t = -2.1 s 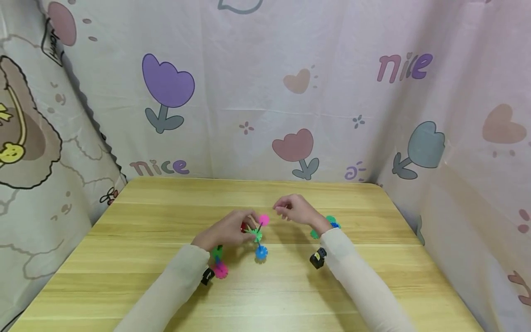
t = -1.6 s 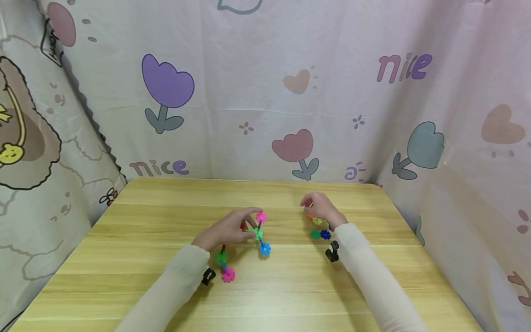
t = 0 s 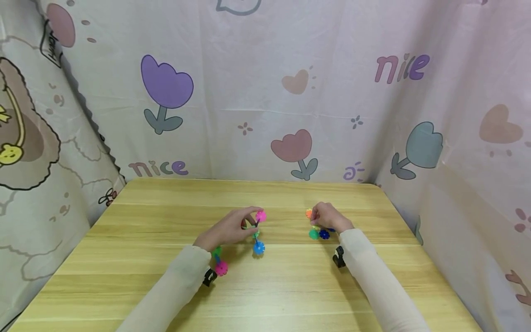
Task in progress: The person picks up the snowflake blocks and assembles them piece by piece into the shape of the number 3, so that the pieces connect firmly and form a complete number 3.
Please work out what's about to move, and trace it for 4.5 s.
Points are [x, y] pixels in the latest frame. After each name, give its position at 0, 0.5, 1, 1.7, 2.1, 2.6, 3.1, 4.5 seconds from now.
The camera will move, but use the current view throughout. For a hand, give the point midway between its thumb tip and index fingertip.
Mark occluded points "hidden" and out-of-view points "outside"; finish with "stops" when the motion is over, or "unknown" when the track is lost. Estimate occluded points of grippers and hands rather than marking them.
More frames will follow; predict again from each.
yellow snowflake block: [316, 227] [313, 223] [302, 216] [286, 212] [273, 212] [269, 212] [268, 214] [264, 210]
right hand: [308, 225] [307, 226] [296, 217] [281, 213] [268, 213] [264, 215] [265, 217] [287, 205]

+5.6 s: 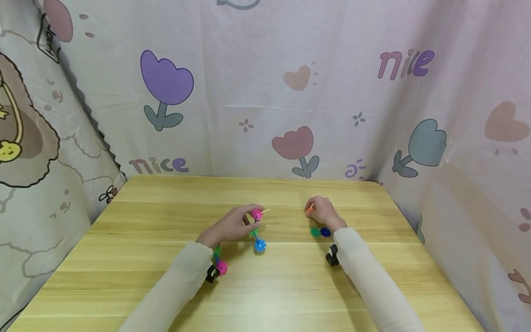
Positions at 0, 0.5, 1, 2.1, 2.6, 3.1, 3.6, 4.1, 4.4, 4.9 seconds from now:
yellow snowflake block: [265, 211] [265, 212] [266, 212] [266, 213] [265, 213] [263, 210] [254, 200] [246, 195] hidden hidden
orange snowflake block: [310, 209] [299, 209] [287, 208] [273, 210] [273, 211] [270, 208] [259, 194] [251, 189] [249, 191] [246, 190]
left hand: [257, 220] [257, 221] [257, 222] [258, 221] [258, 221] [256, 218] [250, 203] [243, 195] [242, 196] [240, 191]
right hand: [301, 214] [291, 210] [281, 206] [266, 208] [266, 210] [262, 206] [284, 196] [297, 204] [299, 209] [300, 213]

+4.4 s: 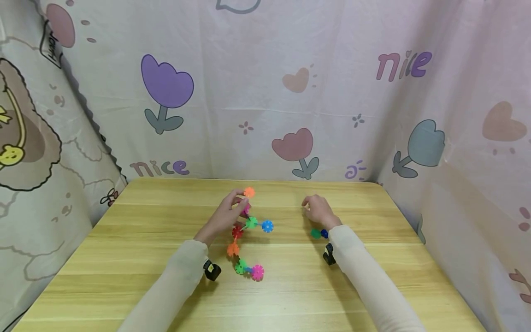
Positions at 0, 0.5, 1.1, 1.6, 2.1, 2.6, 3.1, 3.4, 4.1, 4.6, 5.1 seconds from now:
yellow snowflake block: hidden hidden [307, 215] [289, 204] [275, 195] [265, 191] [262, 190] [261, 190] [260, 189] [259, 192] [256, 192]
right hand: [299, 210] [300, 214] [302, 215] [283, 204] [270, 194] [260, 190] [258, 189] [257, 189] [256, 190] [254, 192] [252, 194]

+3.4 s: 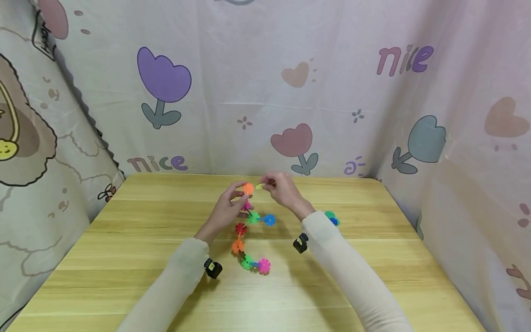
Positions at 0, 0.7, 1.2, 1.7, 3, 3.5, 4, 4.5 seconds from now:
orange snowflake block: [248, 189] [250, 190] [250, 193] [249, 194] [244, 195] [237, 195] [233, 195] [233, 195]
yellow snowflake block: [260, 186] [259, 186] [258, 188] [255, 189] [251, 190] [244, 189] [239, 188] [240, 186]
green snowflake block: [314, 229] [314, 229] [314, 229] [314, 229] [314, 229] [314, 229] [313, 228] [303, 218]
right hand: [256, 186] [254, 186] [253, 188] [251, 190] [262, 186] [297, 212] [309, 231] [297, 217]

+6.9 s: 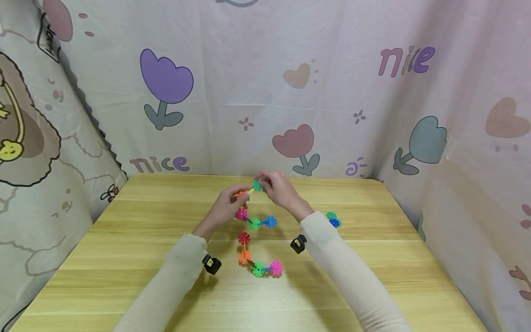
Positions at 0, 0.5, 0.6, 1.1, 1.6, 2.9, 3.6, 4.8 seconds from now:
green snowflake block: [258, 185] [256, 188] [256, 188] [255, 185] [248, 182] stops
dark blue snowflake block: [326, 231] [326, 231] [326, 231] [326, 231] [326, 231] [323, 231] [311, 217] [285, 198]
right hand: [251, 182] [250, 185] [250, 185] [255, 182] [293, 195] [318, 234] [305, 218] [280, 198]

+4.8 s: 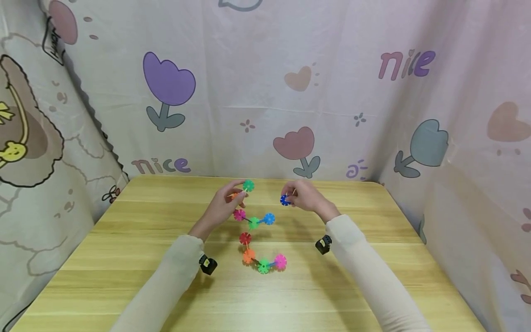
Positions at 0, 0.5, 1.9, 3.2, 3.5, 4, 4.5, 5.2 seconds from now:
dark blue snowflake block: [285, 200] [277, 191] [261, 186] [257, 185] stops
green snowflake block: [332, 218] [332, 218] [332, 218] [332, 218] [332, 218] [332, 218] [329, 214] [315, 203]
right hand: [280, 199] [271, 190] [257, 188] [300, 199] [315, 209] [326, 218] [324, 218] [308, 207]

